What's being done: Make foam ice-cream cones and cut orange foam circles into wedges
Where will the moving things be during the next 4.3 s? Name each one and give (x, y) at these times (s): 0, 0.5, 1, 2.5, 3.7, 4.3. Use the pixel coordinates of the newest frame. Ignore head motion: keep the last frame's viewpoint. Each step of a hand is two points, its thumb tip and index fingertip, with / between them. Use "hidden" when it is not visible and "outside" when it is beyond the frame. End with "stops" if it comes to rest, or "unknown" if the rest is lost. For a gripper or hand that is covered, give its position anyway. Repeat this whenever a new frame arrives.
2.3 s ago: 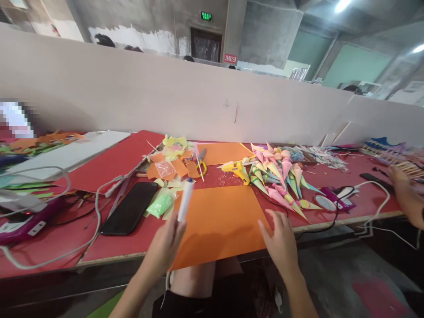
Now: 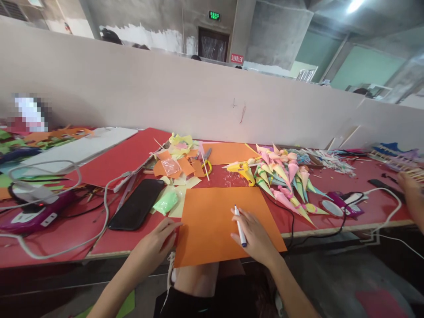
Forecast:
white marker pen with blue end: (240, 226) (247, 206) (225, 192) (225, 209) (224, 215) (219, 207)
left hand: (175, 232)/(183, 225) (189, 234)/(192, 218) (189, 231)/(192, 215) stops
right hand: (235, 233)/(231, 223) (241, 201)/(232, 199) (222, 190)/(216, 192) (221, 193)/(221, 210) (220, 201)/(220, 216) (219, 203)/(213, 212)

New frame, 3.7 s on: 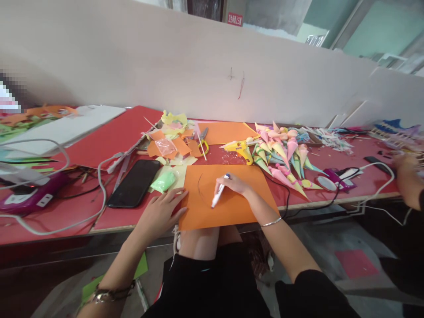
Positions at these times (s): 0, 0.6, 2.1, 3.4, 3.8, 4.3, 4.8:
white marker pen with blue end: (219, 192) (214, 185) (226, 183) (213, 168) (214, 172) (213, 185) (212, 185)
left hand: (186, 207)/(187, 192) (186, 207)/(188, 192) (179, 215)/(192, 212) (192, 208)/(196, 193) (193, 200)/(188, 184) stops
right hand: (215, 179)/(216, 193) (214, 181)/(209, 189) (233, 165)/(224, 180) (206, 167)/(209, 168) (209, 169)/(207, 173) (207, 181)/(206, 189) (207, 183)/(205, 190)

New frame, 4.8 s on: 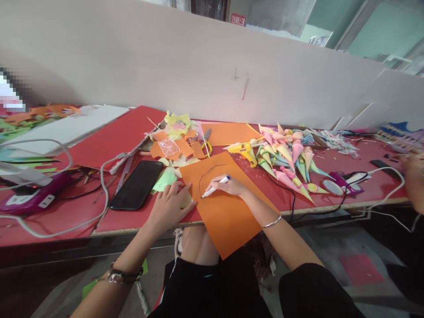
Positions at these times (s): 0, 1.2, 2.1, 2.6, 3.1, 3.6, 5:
white marker pen with blue end: (216, 187) (227, 191) (236, 193) (228, 201) (241, 202) (240, 182) (220, 198)
orange foam sheet: (225, 199) (225, 199) (224, 198) (209, 207) (213, 206) stops
left hand: (194, 201)/(191, 185) (194, 200)/(190, 184) (193, 197)/(189, 181) (183, 195)/(185, 185) (185, 198)/(189, 190) (189, 202)/(190, 185) (186, 204)/(187, 185)
right hand: (211, 185)/(209, 193) (215, 186)/(224, 199) (233, 197)/(225, 192) (226, 206)/(221, 203) (234, 210)/(234, 203) (235, 178)/(228, 179) (215, 192)/(216, 201)

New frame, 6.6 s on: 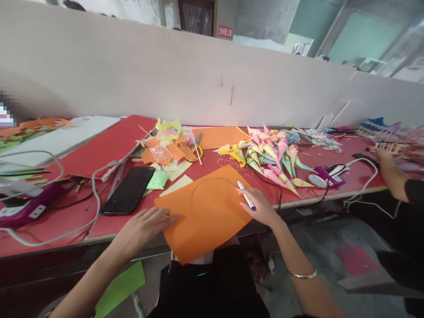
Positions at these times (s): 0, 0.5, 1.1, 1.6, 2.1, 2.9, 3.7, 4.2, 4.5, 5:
white marker pen with blue end: (246, 196) (232, 197) (228, 191) (205, 164) (202, 168) (206, 179) (204, 174) (211, 190) (205, 189) (200, 191)
orange foam sheet: (207, 209) (187, 182) (201, 181) (204, 182) (204, 182) (204, 182) (205, 184) (206, 193) (204, 188) (202, 189)
left hand: (161, 223)/(181, 217) (149, 161)/(165, 160) (183, 198)/(175, 185) (183, 197)/(177, 184) (181, 197)/(178, 184) (181, 197)/(176, 184) (182, 196)/(177, 185) (185, 194)/(182, 181) (181, 186)/(182, 178) (181, 209)/(177, 186)
right hand: (243, 203)/(238, 195) (226, 207)/(223, 196) (221, 196)/(216, 188) (201, 161)/(201, 164) (197, 166)/(197, 169) (199, 170)/(203, 181) (201, 162)/(197, 175) (204, 183)/(207, 193) (197, 183)/(201, 193) (191, 185)/(196, 195)

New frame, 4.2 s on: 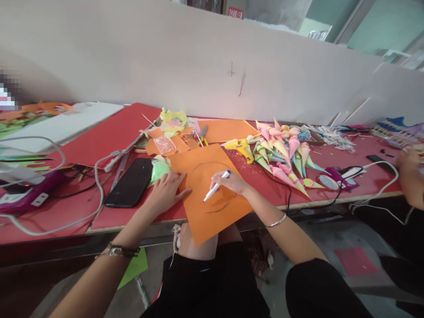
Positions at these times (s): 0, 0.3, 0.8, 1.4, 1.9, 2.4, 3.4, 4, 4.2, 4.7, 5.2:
white marker pen with blue end: (217, 186) (210, 185) (204, 187) (202, 186) (203, 185) (202, 167) (202, 164) (224, 188) (231, 184) (237, 178) (234, 179)
orange foam sheet: (211, 189) (209, 184) (206, 185) (206, 185) (206, 185) (206, 185) (206, 185) (212, 190) (217, 190) (223, 187) (221, 190)
left hand: (189, 188)/(185, 175) (184, 180)/(185, 172) (184, 203)/(180, 180) (183, 209)/(180, 181) (183, 208)/(180, 181) (183, 209)/(179, 181) (182, 208)/(180, 182) (183, 211)/(182, 190) (181, 201)/(179, 184) (173, 188)/(169, 176) (189, 202)/(191, 182)
right hand: (210, 179)/(212, 189) (202, 178)/(206, 189) (195, 181)/(200, 190) (194, 181)/(198, 191) (198, 181)/(200, 190) (197, 164)/(195, 169) (196, 164)/(194, 165) (218, 197)/(216, 189) (224, 192)/(223, 186) (229, 185)/(231, 177) (231, 186)/(227, 182)

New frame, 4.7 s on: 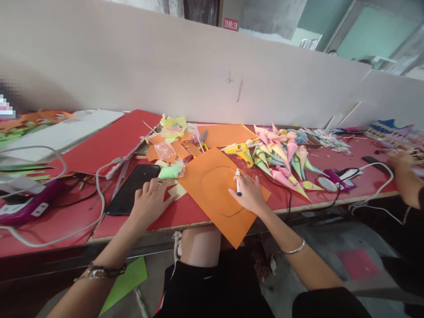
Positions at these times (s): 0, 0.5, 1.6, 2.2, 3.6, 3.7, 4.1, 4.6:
white marker pen with blue end: (238, 182) (235, 183) (219, 179) (217, 180) (234, 165) (233, 165) (229, 166) (236, 166)
orange foam sheet: (225, 192) (223, 194) (221, 195) (219, 193) (218, 197) stops
left hand: (176, 194)/(171, 182) (192, 207)/(193, 187) (193, 212)/(191, 185) (196, 213)/(189, 187) (217, 198)/(217, 183) (215, 199)/(214, 184) stops
right hand: (231, 189)/(233, 181) (233, 190)/(229, 186) (215, 178)/(211, 179) (212, 181)/(208, 180) (224, 160)/(225, 165) (224, 161)/(225, 167) (221, 163)/(223, 170) (229, 164)/(231, 171)

